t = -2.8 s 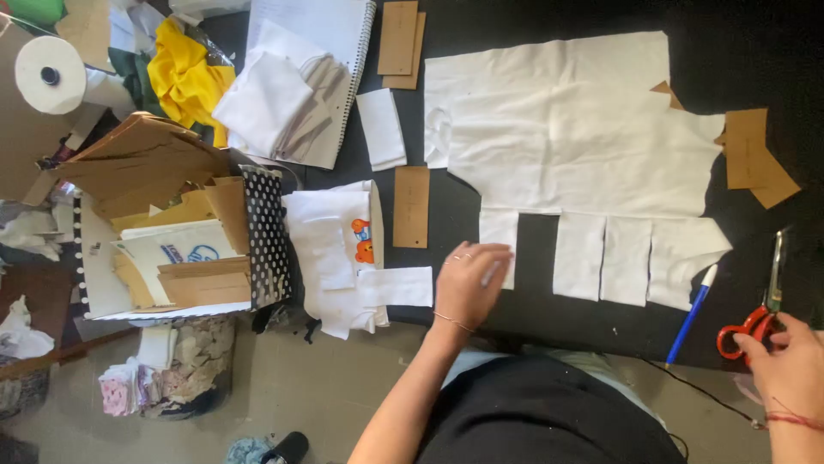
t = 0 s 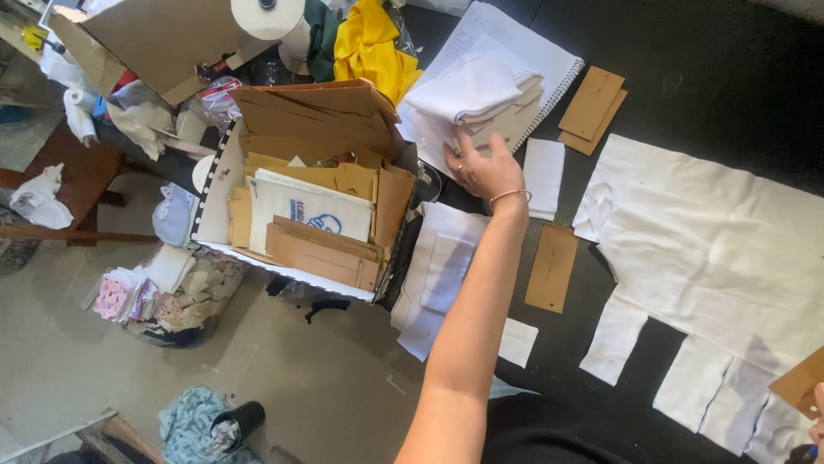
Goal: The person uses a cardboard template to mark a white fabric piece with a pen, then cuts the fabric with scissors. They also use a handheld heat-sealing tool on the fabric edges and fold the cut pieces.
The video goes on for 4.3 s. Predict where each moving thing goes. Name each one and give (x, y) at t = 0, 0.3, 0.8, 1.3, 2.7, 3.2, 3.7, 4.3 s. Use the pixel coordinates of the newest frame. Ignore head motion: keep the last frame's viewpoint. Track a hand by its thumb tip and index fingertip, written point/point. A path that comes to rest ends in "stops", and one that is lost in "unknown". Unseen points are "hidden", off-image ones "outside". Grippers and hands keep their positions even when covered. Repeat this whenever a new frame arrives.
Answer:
blue pen with white cap: hidden hidden outside (754, 404) outside outside outside (802, 406)
brown cardboard template: hidden hidden (819, 397) (711, 390) outside stops
brown cardboard template: outside outside outside outside outside outside outside (706, 404)
left hand: (494, 137)/(459, 125) (498, 133)/(460, 118) (476, 154)/(438, 137) (662, 371)/(674, 379) (660, 392)/(668, 403) (650, 387)/(658, 397) (648, 386)/(653, 395) (617, 394)/(630, 410)

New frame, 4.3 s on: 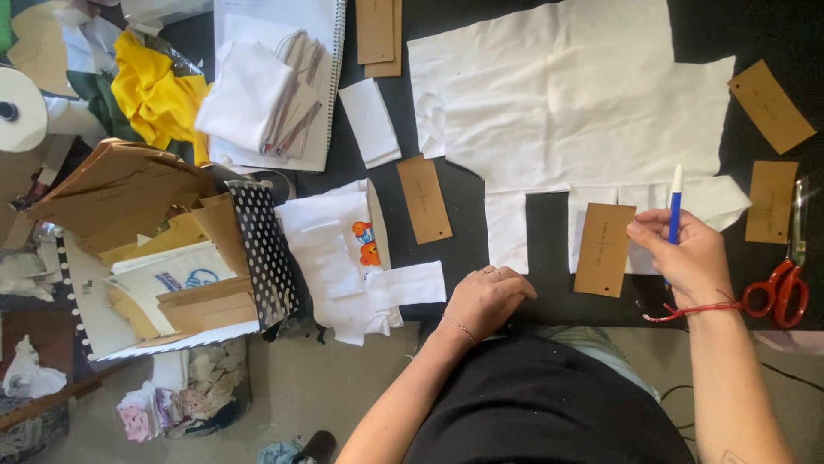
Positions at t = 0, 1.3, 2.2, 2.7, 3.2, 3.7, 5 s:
blue pen with white cap: (675, 206) (656, 191) (655, 191) (655, 190) (658, 192) stops
brown cardboard template: (604, 249) (596, 236) stops
left hand: (515, 286)/(530, 295) (521, 298)/(526, 296) (516, 292)/(527, 295) (517, 292)/(528, 296) (518, 292)/(528, 295) (544, 283)/(551, 285) (595, 272)/(611, 242)
right hand: (631, 225)/(639, 219) (617, 213)/(627, 204) (614, 213)/(623, 206) (616, 213)/(625, 207) (617, 214)/(626, 208) (617, 211)/(628, 202) (626, 206)/(635, 204)

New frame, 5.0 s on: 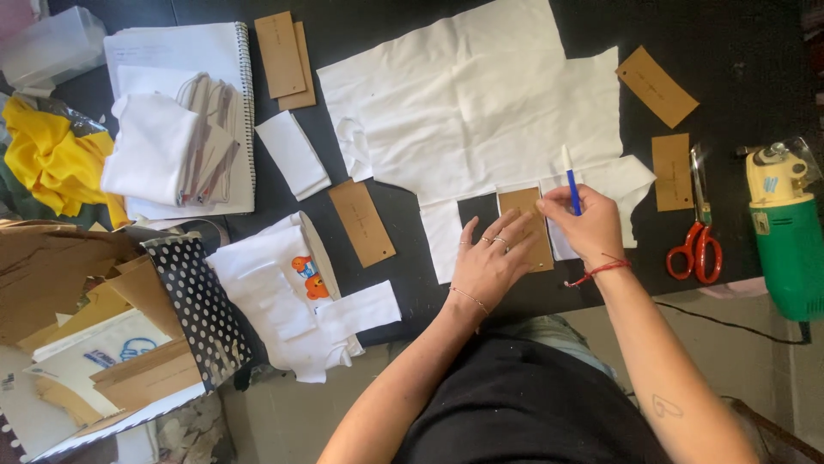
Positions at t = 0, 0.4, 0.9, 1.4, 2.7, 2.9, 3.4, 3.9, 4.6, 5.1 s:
blue pen with white cap: (572, 183) (596, 175) (565, 180) (607, 170) (576, 180) (572, 180) (628, 204) (666, 198) (636, 201) (677, 155)
brown cardboard template: (525, 229) (528, 231) (525, 232) (525, 225) (527, 231) (527, 231) (532, 229) (595, 225) (573, 223) (574, 224)
left hand: (529, 267)/(536, 237) (530, 267)/(542, 229) (529, 269)/(542, 228) (533, 270)/(542, 228) (541, 262)/(537, 255) (537, 265)/(534, 257) (544, 265)/(546, 260) (533, 241)/(539, 237) (566, 236)/(569, 230) (579, 275)/(587, 221)
right hand: (544, 200)/(551, 196) (558, 177)/(556, 176) (529, 187)/(531, 182) (568, 172)/(568, 166) (536, 187)/(536, 180) (534, 189)/(535, 183) (597, 215)/(581, 221) (609, 223)/(623, 214) (602, 215)/(611, 214) (605, 168)/(606, 162)

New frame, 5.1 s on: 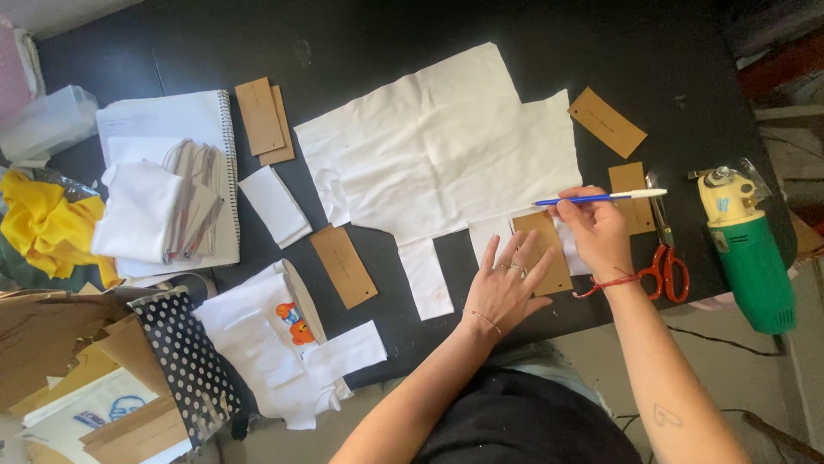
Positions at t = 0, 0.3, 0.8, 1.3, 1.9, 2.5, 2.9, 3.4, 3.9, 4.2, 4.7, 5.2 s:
blue pen with white cap: (600, 197) (597, 207) (586, 201) (593, 195) (630, 195) (611, 242) stops
green and cream electric fabric cutter: (745, 251) (745, 251) (745, 251) (745, 251) (745, 251) (745, 251) (696, 278) (568, 218) (551, 208) (529, 210) (539, 203) (637, 210)
brown cardboard template: (542, 253) (540, 253) (541, 254) (538, 253) (536, 247) (343, 256) (356, 272) stops
small white fabric rectangle: (491, 242) (491, 242) (491, 242) (491, 242) (491, 242) (491, 242) (491, 242) (483, 264) (481, 264) (482, 266) (486, 282) (492, 279)
left hand: (551, 302)/(550, 251) (552, 297)/(548, 251) (547, 295)/(548, 252) (550, 294)/(550, 252) (549, 286)/(549, 264) (359, 298)/(342, 281) (491, 298)/(495, 292) (480, 291)/(480, 296) (476, 292)/(479, 300) (479, 293)/(481, 298) (512, 334)/(503, 322) (531, 312)/(534, 295)
right hand: (560, 202)/(560, 196) (566, 203)/(559, 198) (552, 205)/(548, 203) (556, 199)/(554, 200) (598, 213)/(604, 226) (701, 246)/(720, 239) (692, 285)/(667, 271) (600, 241)/(567, 212) (581, 230)/(547, 200) (560, 231)/(531, 206) (566, 235)/(532, 200) (667, 233)/(628, 208)

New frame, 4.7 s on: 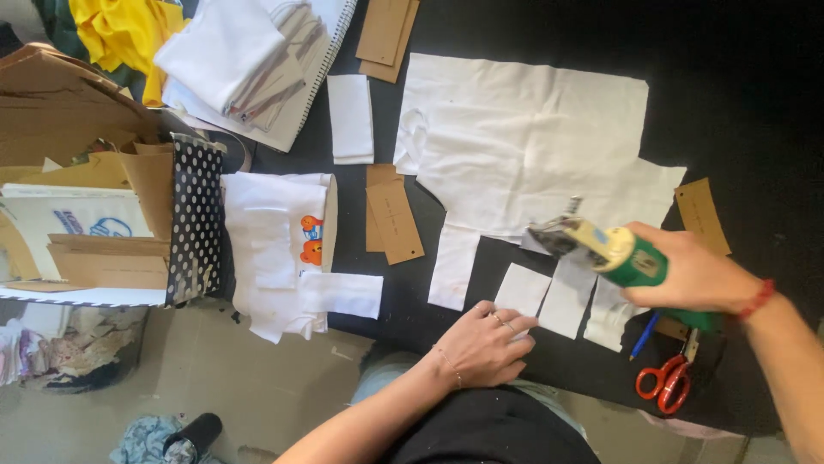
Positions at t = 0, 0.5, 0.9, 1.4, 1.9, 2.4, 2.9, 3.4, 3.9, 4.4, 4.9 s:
red-handled scissors: (676, 370) (676, 370) (676, 370) (676, 370) (676, 370) (676, 370) (676, 370) (689, 351) (689, 375) (552, 403) (547, 395)
green and cream electric fabric cutter: (621, 255) (702, 311) (681, 287) (683, 282) (657, 272) (667, 289) (810, 362) (804, 395) stops
small white fabric rectangle: (566, 298) (569, 295) (571, 294) (571, 296) (572, 297) (574, 317) (575, 323) (567, 321) (523, 275) (503, 258) (499, 259)
left hand: (524, 359)/(520, 343) (550, 348)/(559, 335) (559, 349)/(572, 336) (559, 354)/(572, 339) (557, 353)/(572, 338) (574, 391)/(573, 371) (567, 313)/(582, 276) (569, 317)/(560, 298) (536, 272)/(539, 264) (515, 251)/(520, 247) (510, 255)/(515, 248)
right hand: (630, 298)/(612, 249) (718, 347)/(689, 303) (695, 323)/(669, 280) (699, 315)/(672, 278) (675, 303)/(645, 262) (670, 326)/(646, 276) (737, 366)/outside (660, 375)/(699, 368) (668, 408)/(663, 380) (567, 457)/(536, 444) (555, 431)/(520, 425)

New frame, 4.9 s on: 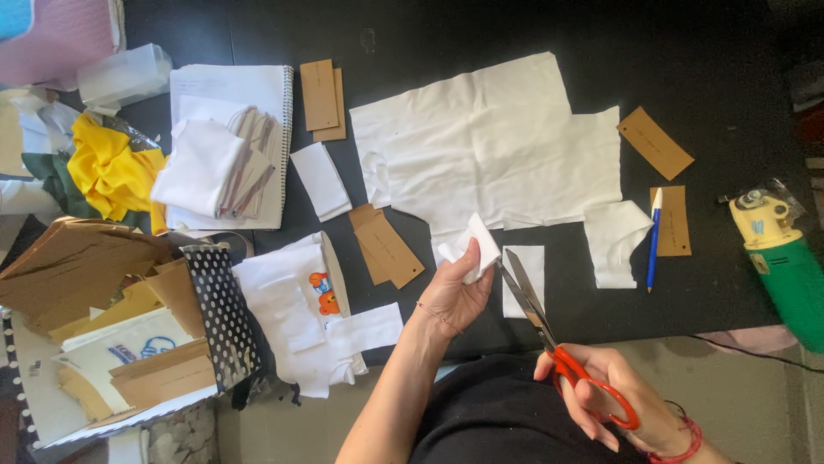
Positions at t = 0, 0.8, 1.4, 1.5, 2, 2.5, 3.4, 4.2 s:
red-handled scissors: (556, 351) (532, 320) (563, 287) (573, 283) (639, 296) (658, 318) (576, 359) (571, 333)
small white fabric rectangle: (523, 281) (523, 281) (523, 281) (523, 281) (523, 281) (546, 274) (483, 240) (508, 261)
small white fabric rectangle: (471, 249) (485, 275) (348, 217) (312, 176) (316, 184) stops
left hand: (475, 241)/(482, 234) (488, 281)/(471, 269) (341, 214)/(346, 203) (304, 186)/(307, 171) (457, 249)/(456, 238) (532, 275)/(527, 266) (485, 242)/(482, 227) (515, 268)/(504, 244)
right hand: (562, 375)/(536, 383) (562, 357)/(507, 341) (554, 323)/(536, 301) (562, 316)/(543, 296) (625, 319)/(602, 302) (650, 340)/(614, 330) (622, 401)/(547, 385) (639, 377)/(539, 357)

